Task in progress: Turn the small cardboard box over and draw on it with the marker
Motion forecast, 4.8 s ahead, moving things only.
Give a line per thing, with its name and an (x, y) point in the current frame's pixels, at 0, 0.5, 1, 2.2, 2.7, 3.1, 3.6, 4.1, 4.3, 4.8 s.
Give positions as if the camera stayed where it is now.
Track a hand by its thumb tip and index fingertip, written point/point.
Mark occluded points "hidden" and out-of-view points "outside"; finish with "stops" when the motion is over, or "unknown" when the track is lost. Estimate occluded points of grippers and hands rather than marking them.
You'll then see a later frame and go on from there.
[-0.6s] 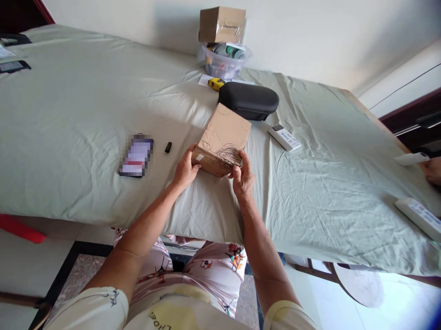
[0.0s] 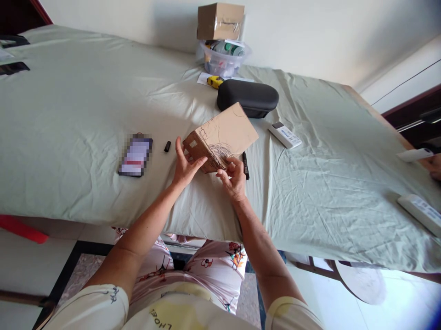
small cardboard box with scribbles: (220, 138) (225, 140) (224, 142) (222, 143) (216, 143) (207, 137) (218, 135) (220, 140) stops
left hand: (206, 156)/(179, 134) (215, 166)/(193, 137) (207, 164)/(191, 136) (204, 162)/(192, 134) (196, 150)/(190, 137) (183, 144)/(181, 137) (196, 153)/(176, 133) (208, 160)/(177, 136) (215, 164)/(182, 141) (212, 160)/(181, 140)
right hand: (217, 170)/(224, 159) (210, 174)/(213, 166) (218, 167)/(231, 150) (256, 159)/(253, 163) (244, 161)/(243, 151) (239, 162)/(238, 153) (231, 166)/(241, 152) (221, 165)/(254, 149) (217, 166)/(257, 150) (226, 163)/(253, 149)

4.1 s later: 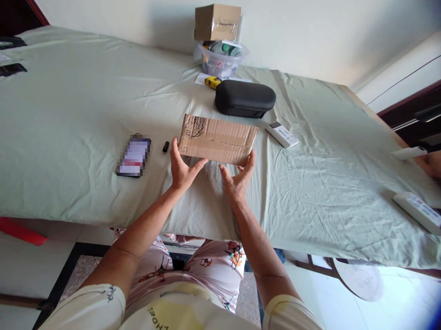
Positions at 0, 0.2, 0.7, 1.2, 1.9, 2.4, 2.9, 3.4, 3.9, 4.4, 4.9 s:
small cardboard box with scribbles: (218, 140) (220, 143) (219, 141) (214, 142) (215, 139) (215, 139) (215, 138) (209, 136) (211, 137) (213, 139) (213, 142)
black marker: hidden hidden hidden hidden hidden hidden hidden hidden (249, 161) (254, 170) (254, 170)
left hand: (207, 159)/(176, 136) (214, 164)/(180, 141) (210, 160)/(179, 141) (179, 147)/(178, 144) (180, 158)/(182, 153) (207, 163)/(174, 140) (209, 159)/(177, 139) (185, 147)/(183, 140) (185, 148)/(183, 140) (203, 157)/(186, 145) (206, 157)/(189, 146)
right hand: (219, 165)/(252, 148) (215, 166)/(254, 149) (224, 163)/(251, 148) (246, 158)/(243, 159) (232, 169)/(231, 167) (216, 166)/(233, 161) (220, 163)/(237, 157) (242, 160)/(239, 156) (248, 170)/(245, 165) (217, 164)/(244, 146) (228, 161)/(245, 146)

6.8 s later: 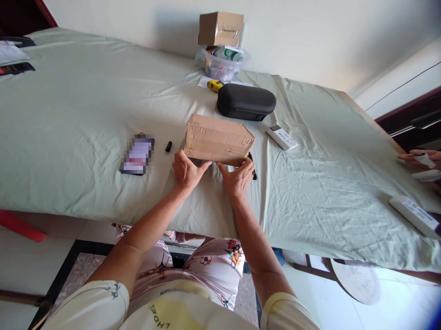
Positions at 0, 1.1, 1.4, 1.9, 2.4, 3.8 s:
small cardboard box with scribbles: (218, 140) (221, 141) (221, 139) (219, 140) (217, 137) (219, 130)
left hand: (210, 161)/(185, 150) (183, 147)/(183, 147) (184, 149)/(185, 149) (187, 158)/(188, 158) (186, 154)/(185, 157) (205, 157)/(187, 133)
right hand: (219, 162)/(240, 158) (254, 160)/(251, 157) (247, 160)/(246, 159) (235, 169)/(235, 169) (235, 166)/(237, 164) (212, 169)/(202, 178)

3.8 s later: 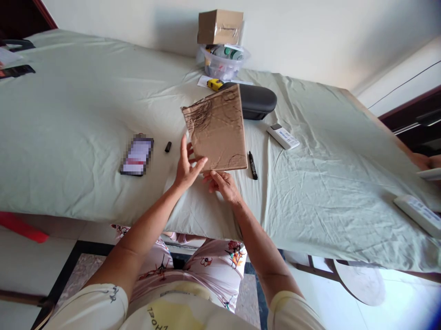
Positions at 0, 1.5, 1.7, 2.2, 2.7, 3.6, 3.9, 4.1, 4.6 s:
small cardboard box with scribbles: (218, 129) (229, 131) (226, 128) (215, 142) (217, 140) stops
black marker: (252, 165) (252, 165) (252, 165) (252, 165) (252, 165) (252, 165) (252, 165) (253, 164) (260, 157)
left hand: (205, 157)/(186, 133) (214, 166)/(197, 155) (208, 160)/(196, 152) (197, 153)/(194, 149) (199, 154)/(195, 145) (200, 151)/(200, 143) (199, 151)/(200, 143) (204, 156)/(199, 141) (202, 157)/(199, 140)
right hand: (212, 169)/(202, 179) (217, 165)/(237, 162) (222, 163)/(237, 160) (236, 160)/(235, 159) (234, 159)/(235, 156) (233, 159)/(234, 157) (240, 159)/(237, 157) (248, 166)/(247, 159) (250, 159)/(259, 150)

